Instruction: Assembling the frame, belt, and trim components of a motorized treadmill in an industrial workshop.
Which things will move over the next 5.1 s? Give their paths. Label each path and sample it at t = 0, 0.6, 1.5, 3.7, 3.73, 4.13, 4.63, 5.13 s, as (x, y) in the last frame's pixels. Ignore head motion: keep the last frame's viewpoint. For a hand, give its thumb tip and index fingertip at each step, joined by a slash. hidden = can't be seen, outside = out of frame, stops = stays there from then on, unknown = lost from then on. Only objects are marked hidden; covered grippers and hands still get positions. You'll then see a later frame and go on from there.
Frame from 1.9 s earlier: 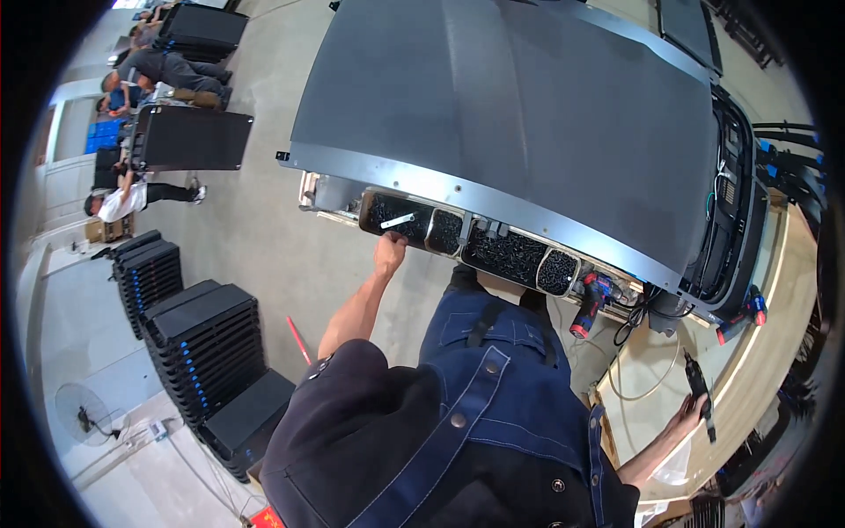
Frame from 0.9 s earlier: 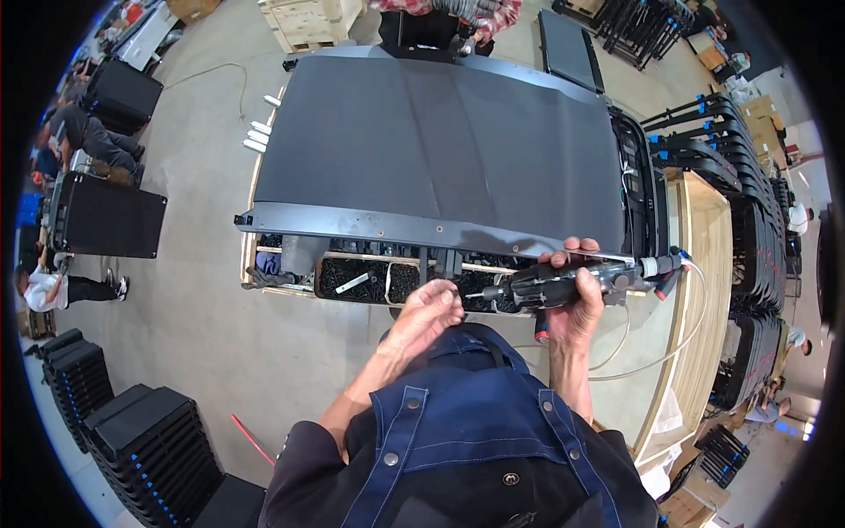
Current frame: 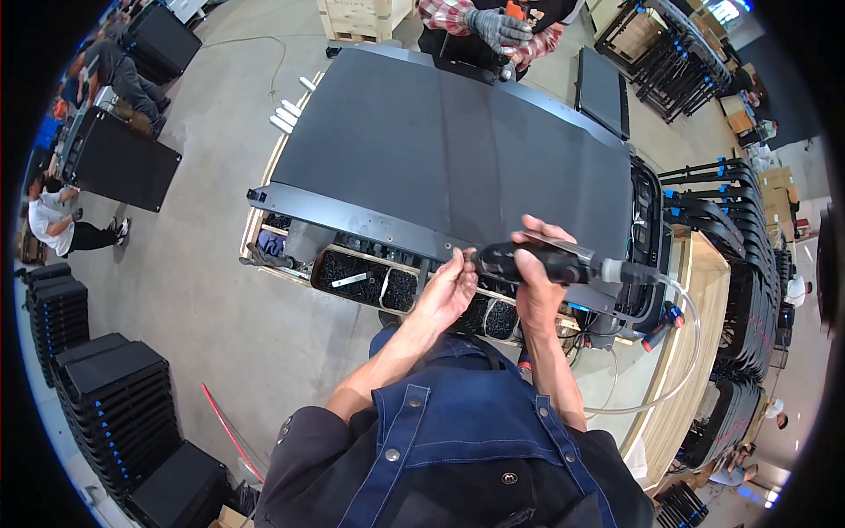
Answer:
black pneumatic driver: (541, 264) (484, 213) (483, 229) (483, 229) (483, 229) (483, 229) (482, 236) (488, 236)
L-shaped metal socket wrench: (349, 280) (349, 280) (370, 273) (447, 319) (447, 319) (396, 331) (422, 295) (428, 290)
left hand: (455, 253)/(471, 257) (364, 229)/(377, 236) (370, 281)/(375, 271) (451, 320)/(451, 309) (447, 320)/(449, 308) (436, 294)/(433, 297) (457, 255)/(455, 261) (454, 258)/(460, 247)
right hand: (521, 256)/(546, 226) (444, 233)/(444, 205) (405, 301)/(407, 296) (470, 319)/(464, 314) (466, 319)/(462, 313) (461, 290)/(473, 274) (444, 261)/(469, 197) (454, 240)/(475, 220)

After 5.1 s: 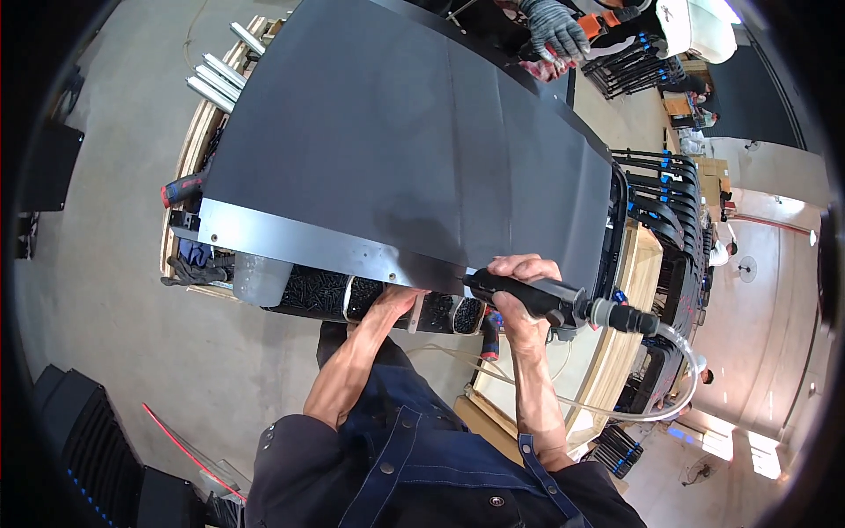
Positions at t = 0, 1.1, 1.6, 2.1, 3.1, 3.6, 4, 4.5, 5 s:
black pneumatic driver: (539, 297) (539, 289) (577, 387) (583, 355) (567, 325) stops
orange pneumatic screwdriver: hidden hidden hidden (551, 323) (535, 328) (568, 354) (574, 374) (603, 412) (598, 412)
L-shaped metal socket wrench: (416, 313) (327, 290) (316, 290) stops
left hand: (442, 273)/(440, 254) (322, 285)/(316, 274) (412, 279)/(415, 270) (402, 265)/(408, 291) (415, 296)/(413, 299) (418, 310)/(409, 291) (411, 307)/(409, 300) (411, 300)/(420, 302) (421, 300)/(429, 301)
right hand: (494, 295)/(520, 273) (485, 277)/(517, 247) (585, 377)/(581, 376) (572, 352)/(578, 352) (516, 322)/(525, 318) (552, 348)/(556, 343) (579, 377)/(572, 370) (623, 415)/(612, 402) (612, 408)/(607, 393)

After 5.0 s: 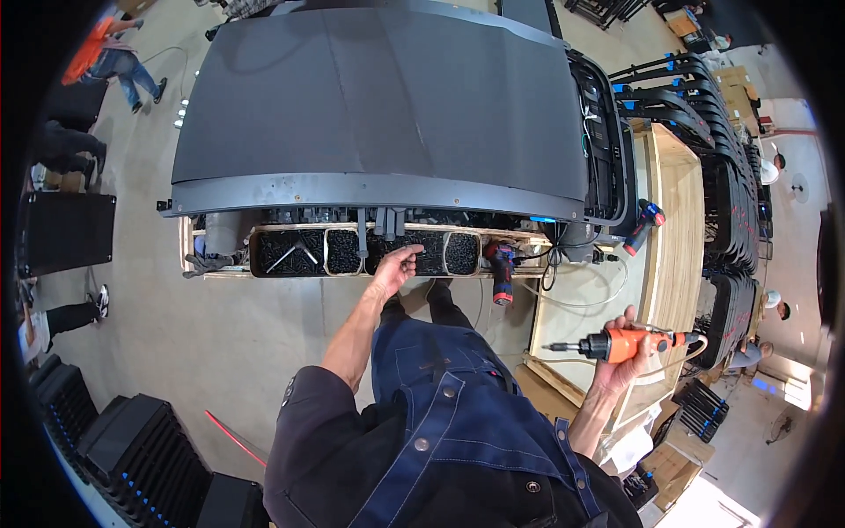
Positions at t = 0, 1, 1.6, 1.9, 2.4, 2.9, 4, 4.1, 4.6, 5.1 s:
orange pneumatic screwdriver: (626, 345) (646, 278) (677, 255) (661, 225) (643, 210) (648, 206) (629, 236) (616, 226) (528, 191) (504, 184)
left hand: (410, 246)/(421, 247) (518, 258)/(526, 263) (563, 225)/(570, 234) (559, 214)/(569, 225) (536, 255)/(542, 262) (529, 243)/(537, 246) (476, 211)/(489, 218) (466, 206)/(482, 212) (456, 202)/(474, 211) (451, 239)/(460, 237)
right hand: (648, 338)/(641, 319) (636, 271)/(640, 251) (648, 252)/(665, 236) (620, 217)/(639, 199) (600, 214)/(613, 193) (609, 209)/(624, 183) (588, 243)/(613, 211) (578, 228)/(604, 198) (486, 198)/(507, 164) (467, 196)/(482, 167)

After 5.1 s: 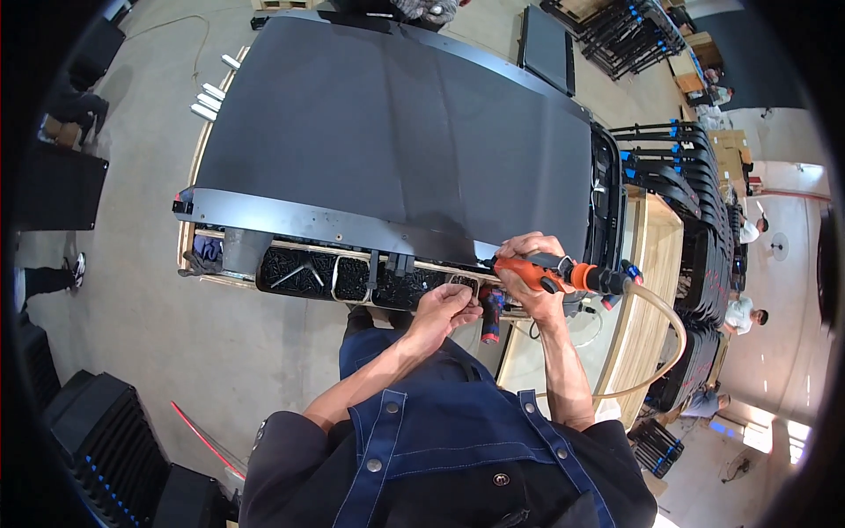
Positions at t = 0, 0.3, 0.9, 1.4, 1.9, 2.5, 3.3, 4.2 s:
orange pneumatic screwdriver: (539, 273) (532, 262) (547, 280) (476, 266) (356, 238) (349, 227) (360, 205) (375, 216)
left hand: (466, 292)/(472, 290) (450, 291)/(452, 281) (419, 299)/(427, 289) (360, 251)/(377, 254) (346, 264)/(362, 263) (319, 272)/(337, 278) (317, 275)/(330, 280) (294, 271)/(312, 266)
right hand: (498, 268)/(519, 249) (498, 262)/(515, 233) (544, 280)/(553, 242) (441, 266)/(470, 226) (323, 240)/(321, 207) (316, 239)/(315, 199) (323, 233)/(314, 195) (347, 232)/(352, 173)

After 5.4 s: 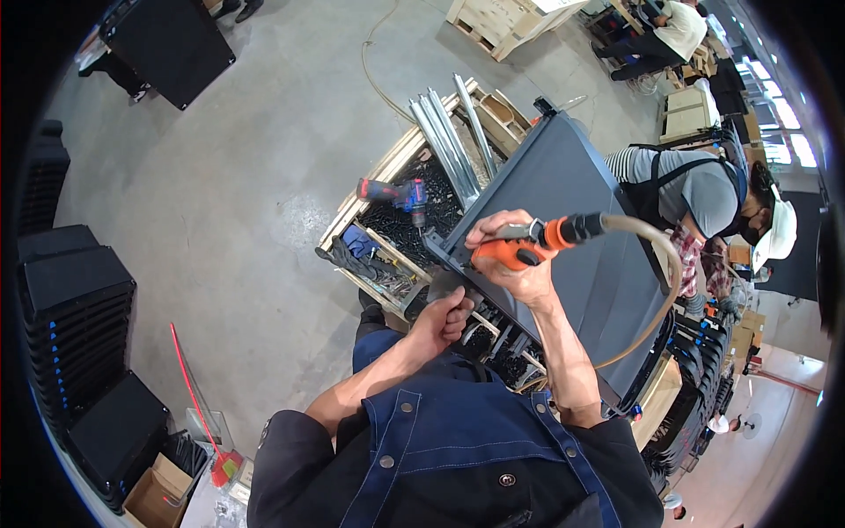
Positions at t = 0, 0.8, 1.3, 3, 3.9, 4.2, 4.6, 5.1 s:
orange pneumatic screwdriver: (520, 247) (575, 301) (579, 449) hidden hidden hidden hidden hidden
steel roller with black pulley: hidden hidden hidden hidden (575, 421) (594, 441) (645, 450) (634, 443)
left hand: (457, 286)/(467, 305) (475, 339)/(486, 333) (487, 381)/(505, 366) (607, 458)/(608, 456) (597, 455)/(599, 455) (600, 456)/(600, 454) (667, 450)/(665, 444) (636, 446)/(633, 439)
right hand: (474, 264)/(488, 230) (546, 299)/(571, 263) (581, 440)/(581, 443) (593, 449)/(590, 446) (576, 418)/(569, 418) (588, 444)/(582, 444) (610, 459)/(609, 457) (614, 393)/(612, 389)

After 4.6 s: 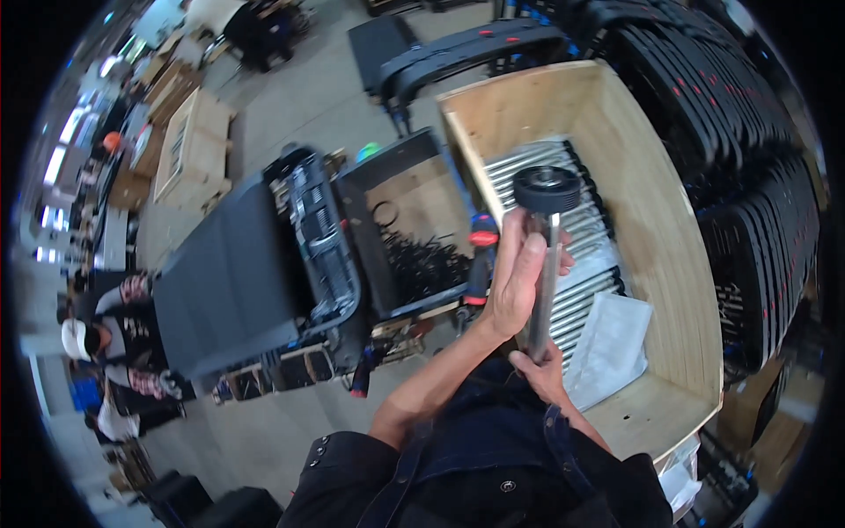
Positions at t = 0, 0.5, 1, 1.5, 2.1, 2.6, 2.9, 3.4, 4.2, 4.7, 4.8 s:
steel roller with black pulley: (544, 275) (354, 355) (343, 336) (370, 304) (354, 356) (253, 310) (245, 187) (243, 183) (275, 257) (291, 238) (289, 241)
black rubber drive belt loop: (384, 213) (384, 213) (389, 218) (350, 286) (345, 348) (300, 235) (302, 139) (258, 159) (273, 161) (282, 163) (282, 167)
left hand: (529, 238)/(542, 215) (356, 357)/(359, 346) (343, 335)/(349, 330) (363, 311)/(360, 291) (343, 364)/(343, 330) (304, 244)/(295, 230) (251, 196)/(249, 192) (236, 201)/(227, 194) (307, 347)/(308, 349) (316, 337)/(316, 340) (314, 335)/(313, 339)
right hand: (511, 354)/(519, 348) (391, 278)/(396, 273) (393, 234)/(391, 226) (368, 268)/(367, 272) (365, 364)/(373, 354) (303, 259)/(296, 224) (281, 144)/(300, 145) (233, 159)/(259, 167) (241, 183)/(267, 182) (280, 162)/(295, 165) (280, 159)/(294, 164)

